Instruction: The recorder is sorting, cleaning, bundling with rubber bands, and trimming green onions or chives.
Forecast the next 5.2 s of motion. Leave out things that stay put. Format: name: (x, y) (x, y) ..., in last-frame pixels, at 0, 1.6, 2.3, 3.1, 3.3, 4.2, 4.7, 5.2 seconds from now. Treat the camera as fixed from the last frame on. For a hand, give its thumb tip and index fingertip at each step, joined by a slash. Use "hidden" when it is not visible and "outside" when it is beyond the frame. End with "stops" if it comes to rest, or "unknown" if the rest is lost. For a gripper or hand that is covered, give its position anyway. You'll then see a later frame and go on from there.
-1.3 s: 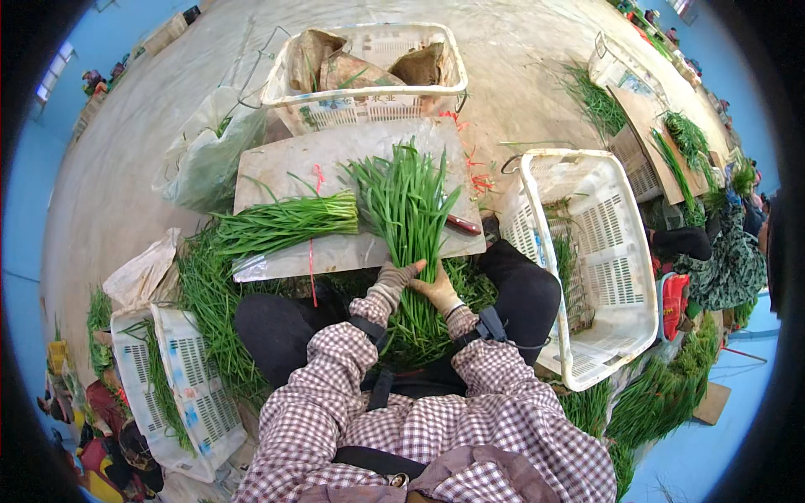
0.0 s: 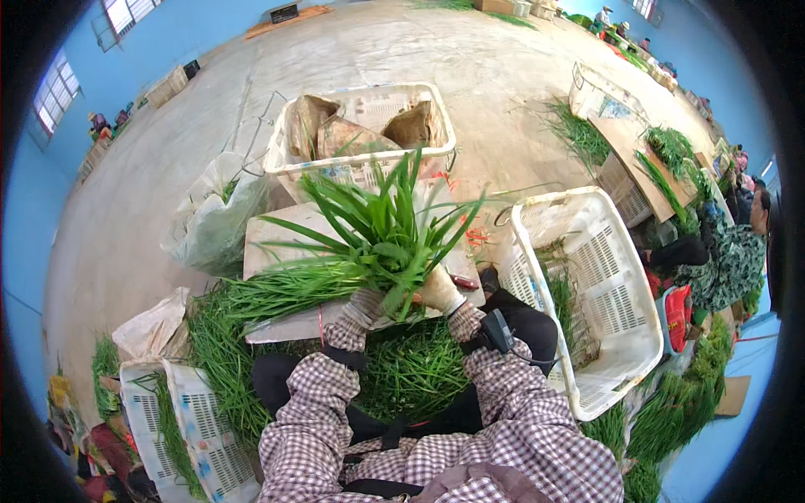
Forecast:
large loose bunch of green chives: (396, 258) (346, 305) (256, 339) (229, 369) (235, 337) (232, 289) (233, 282) (237, 273)
single long chive leaf: hidden (442, 217) (325, 310) hidden hidden hidden hidden hidden
left hand: (410, 295)/(404, 258) (371, 306)/(358, 286) (284, 334)/(275, 308) (172, 373)/(161, 353) (196, 327)/(187, 305) (186, 267)/(183, 244) (202, 256)/(200, 232) (200, 244)/(207, 231)
right hand: (401, 287)/(402, 255) (648, 71)/(551, 61) (327, 100)/(295, 132) (305, 374)/(296, 340) (330, 362)/(336, 339) (343, 348)/(336, 335) (354, 349)/(343, 341) (381, 380)/(380, 353)

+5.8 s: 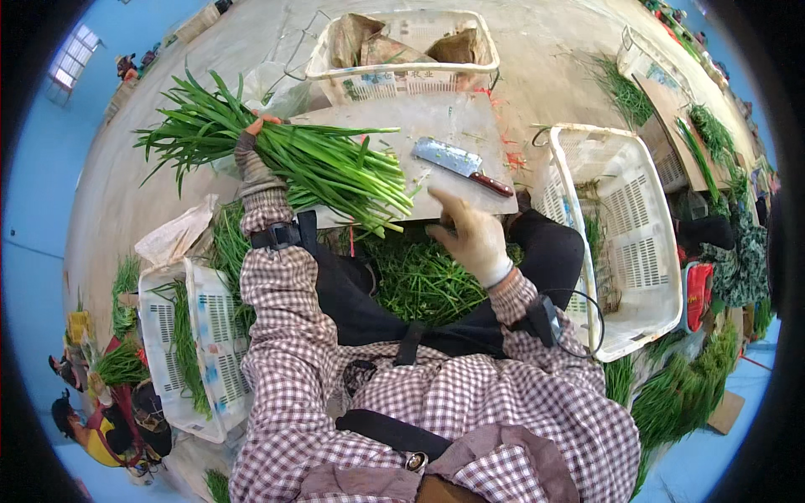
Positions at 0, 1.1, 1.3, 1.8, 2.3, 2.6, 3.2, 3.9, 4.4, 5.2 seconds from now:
large loose bunch of green chives: (289, 151) (299, 169) (296, 179) (305, 193) (289, 206) (274, 222) (275, 220) (270, 215) (259, 197) (278, 207)
left hand: (258, 117)/(271, 113) (245, 156)/(251, 153) (243, 173)/(256, 165) (256, 185)/(272, 177) (249, 198)/(262, 186) (239, 198)/(249, 180) (212, 195)/(214, 167) (217, 209)/(219, 173) (228, 219)/(222, 183) (245, 204)/(247, 165)
right hand: (435, 230)/(434, 197) (385, 209)/(377, 205) (408, 197)/(397, 217) (423, 171)/(411, 155) (377, 211)/(376, 182) (424, 209)/(413, 219) (461, 273)/(456, 271) (449, 170)/(445, 167) (368, 250)/(376, 220) (381, 230)/(383, 236)

